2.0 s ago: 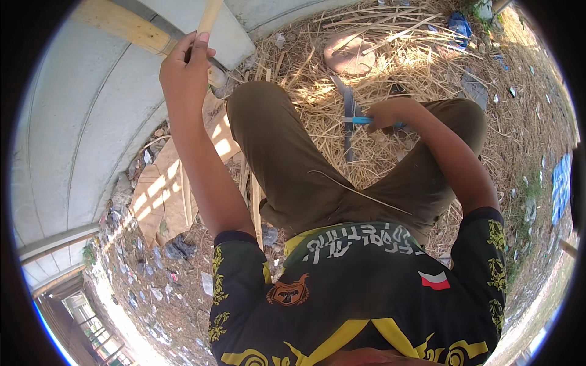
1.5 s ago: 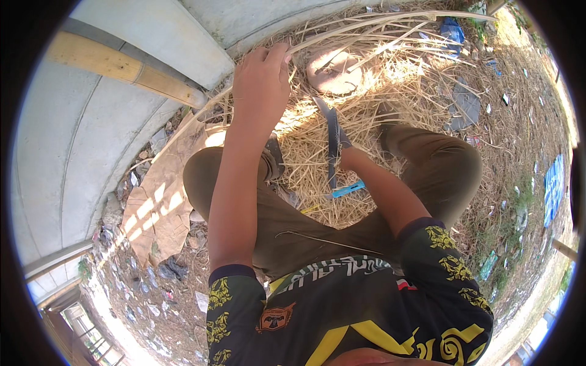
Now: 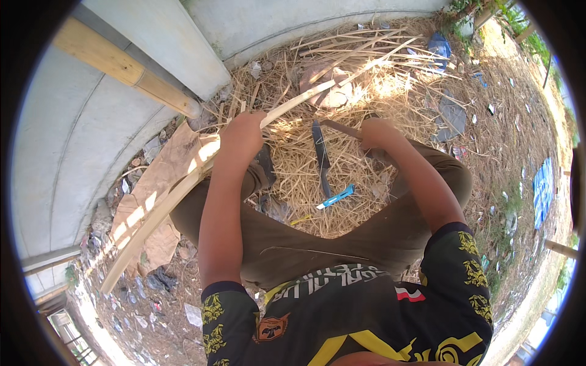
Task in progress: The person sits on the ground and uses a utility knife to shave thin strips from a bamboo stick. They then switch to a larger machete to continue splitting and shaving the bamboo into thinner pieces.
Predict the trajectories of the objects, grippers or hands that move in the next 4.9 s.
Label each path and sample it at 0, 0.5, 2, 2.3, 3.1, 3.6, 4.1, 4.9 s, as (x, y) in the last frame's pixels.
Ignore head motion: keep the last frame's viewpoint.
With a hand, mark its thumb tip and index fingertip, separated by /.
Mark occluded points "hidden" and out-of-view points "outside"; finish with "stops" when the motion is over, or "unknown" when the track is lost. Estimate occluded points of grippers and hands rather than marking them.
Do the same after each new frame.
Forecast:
long flat bamboo strip: (264, 123) (264, 128) (240, 216) (287, 213) outside outside outside outside
machete with wooden handle: (344, 129) (348, 93) (296, 102) (318, 97) (347, 55) (318, 99) (320, 88) (396, 54)
left hand: (258, 132)/(263, 115) (256, 142)/(257, 126) (207, 346)/(220, 321) (88, 269)/(152, 258) unknown
right hand: (367, 146)/(370, 141) (356, 121)/(364, 125) (296, 109)/(296, 116) (314, 116)/(314, 124) (329, 97)/(330, 112) (315, 128)/(320, 138) (320, 124)/(324, 136) (354, 86)/(348, 97)

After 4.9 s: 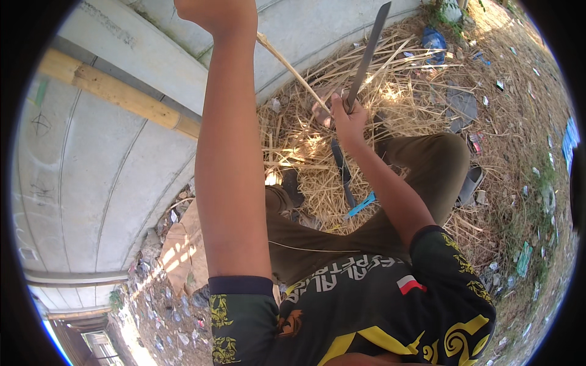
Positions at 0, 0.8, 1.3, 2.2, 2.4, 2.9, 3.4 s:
long flat bamboo strip: (263, 39) (278, 31) (286, 46) (257, 52) (242, 67) (247, 49) (243, 65)
machete with wooden handle: (366, 59) (329, 101) (329, 120) (341, 133) (327, 84) (330, 119) (357, 79)
left hand: outside outside outside outside (159, 5)/(174, 6) outside (150, 9)/(175, 11)
right hand: (334, 98)/(334, 108) (330, 128)/(334, 138) (338, 136)/(344, 143) (347, 147)/(350, 152) (335, 116)/(337, 124) (330, 140)/(334, 150) (330, 122)/(332, 132)

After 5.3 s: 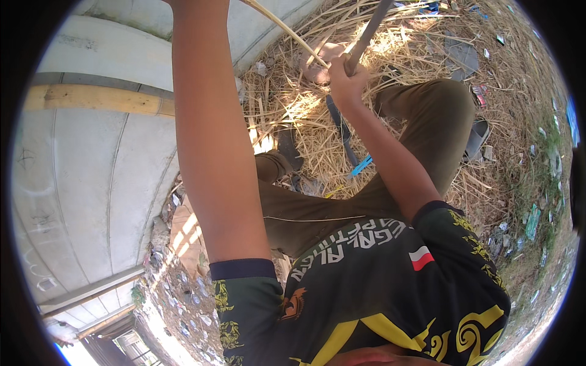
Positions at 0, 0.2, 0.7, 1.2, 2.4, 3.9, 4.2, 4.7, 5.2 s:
long flat bamboo strip: hidden outside (220, 128) (273, 62) (255, 28) (207, 140) (213, 112) (223, 86) (206, 76)
machete with wooden handle: (368, 32) (336, 72) (361, 52) (417, 21) outside outside (335, 37) (345, 21) (352, 13)
right hand: (330, 60)/(332, 73) (318, 98)/(324, 109) (330, 54)/(326, 56) (355, 24)/(349, 21) (310, 33)/(327, 54) (350, 28)/(362, 51) (325, 78)/(333, 87) (332, 69)/(342, 77) (339, 62)/(350, 73)

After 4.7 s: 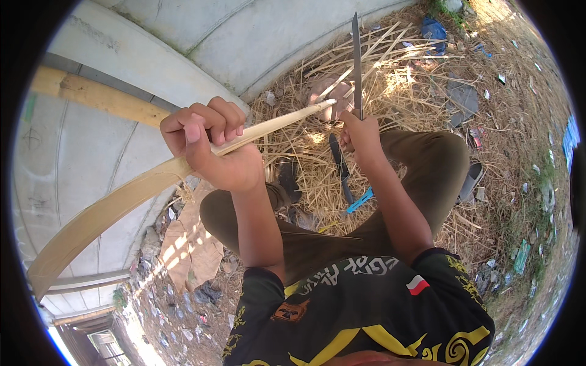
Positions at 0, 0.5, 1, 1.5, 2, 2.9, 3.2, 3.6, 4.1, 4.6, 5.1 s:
long flat bamboo strip: (247, 135) (238, 131) (209, 37) (274, 80) (277, 62) (299, 63) (303, 75) (274, 61) (235, 61) (238, 62) (247, 54)
machete with wooden handle: (357, 69) (365, 61) (326, 92) (319, 88) (323, 92) (321, 79) (317, 80) (324, 115) (292, 85) (291, 84) (313, 93)
left hand: (188, 122)/(198, 126) (143, 112)/(186, 121) outside/(229, 8) outside/(218, 7) outside outside outside outside (149, 24)/(173, 24) (150, 22)/(180, 27) outside/(189, 28)
right hand: (340, 115)/(348, 123) (347, 109)/(356, 120) (328, 132)/(334, 140) (326, 128)/(333, 133) (325, 128)/(332, 138) (323, 120)/(328, 128) (319, 123)/(325, 133) (317, 135)/(322, 145) (308, 136)/(316, 142) (307, 135)/(315, 138) (313, 134)/(319, 141)

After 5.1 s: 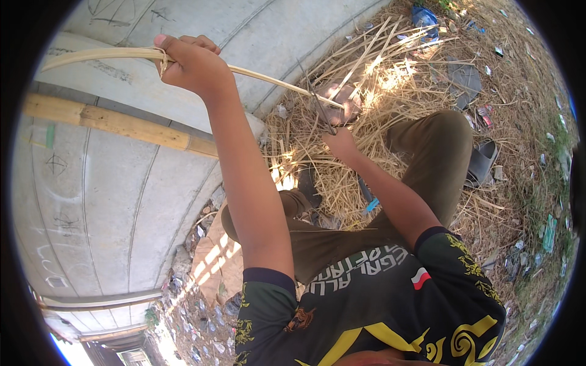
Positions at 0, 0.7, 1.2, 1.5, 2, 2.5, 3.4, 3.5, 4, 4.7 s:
long flat bamboo strip: (236, 70) (234, 68) (257, 57) (232, 66) (251, 55) (265, 46) (250, 41) (256, 42) (245, 52) (227, 63)
machete with wooden handle: (316, 98) (314, 96) (319, 95) (320, 60) (328, 96) (343, 142) (288, 74) (326, 91) (303, 86) (310, 101)
left hand: (158, 36)/(186, 57) (164, 31)/(181, 60) (204, 8)/(195, 25) (193, 26)/(179, 45) (212, 6)/(211, 17) outside/(215, 6) outside/(197, 15) outside/(203, 17) (219, 3)/(189, 31) (166, 41)/(164, 41)
right hand: (322, 136)/(330, 142) (324, 133)/(332, 138) (333, 130)/(340, 138) (327, 108)/(336, 119) (331, 127)/(339, 136) (350, 136)/(349, 145) (314, 121)/(322, 128) (327, 126)/(331, 133) (314, 130)/(322, 138) (313, 143)/(318, 147)

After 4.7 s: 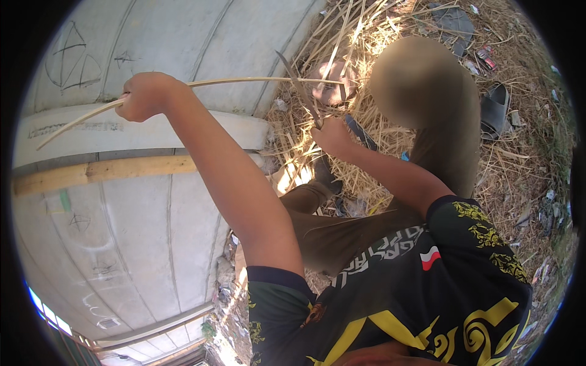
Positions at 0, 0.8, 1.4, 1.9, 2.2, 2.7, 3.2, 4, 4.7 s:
long flat bamboo strip: (200, 83) (203, 71) (194, 87) (183, 125) (230, 194) (266, 216) (258, 230) (180, 314) (170, 314)
machete with wooden handle: (300, 90) (331, 99) (251, 72) (247, 52) (239, 94) (253, 121) (263, 115) hidden (318, 80)
left hand: (132, 88)/(131, 88) (133, 68)/(131, 75) (122, 112)/(147, 99) (139, 312)/(77, 166) outside/(154, 348) outside/(218, 361) (194, 357)/(219, 341) (79, 324)/(125, 306) (65, 321)/(119, 307)
right hand: (316, 131)/(322, 133) (327, 124)/(331, 132) (289, 119)/(295, 101) (276, 107)/(283, 94) (280, 132)/(281, 118) (300, 153)/(301, 139) (304, 147)/(308, 129) (432, 82)/(441, 129) (348, 179)/(365, 188)

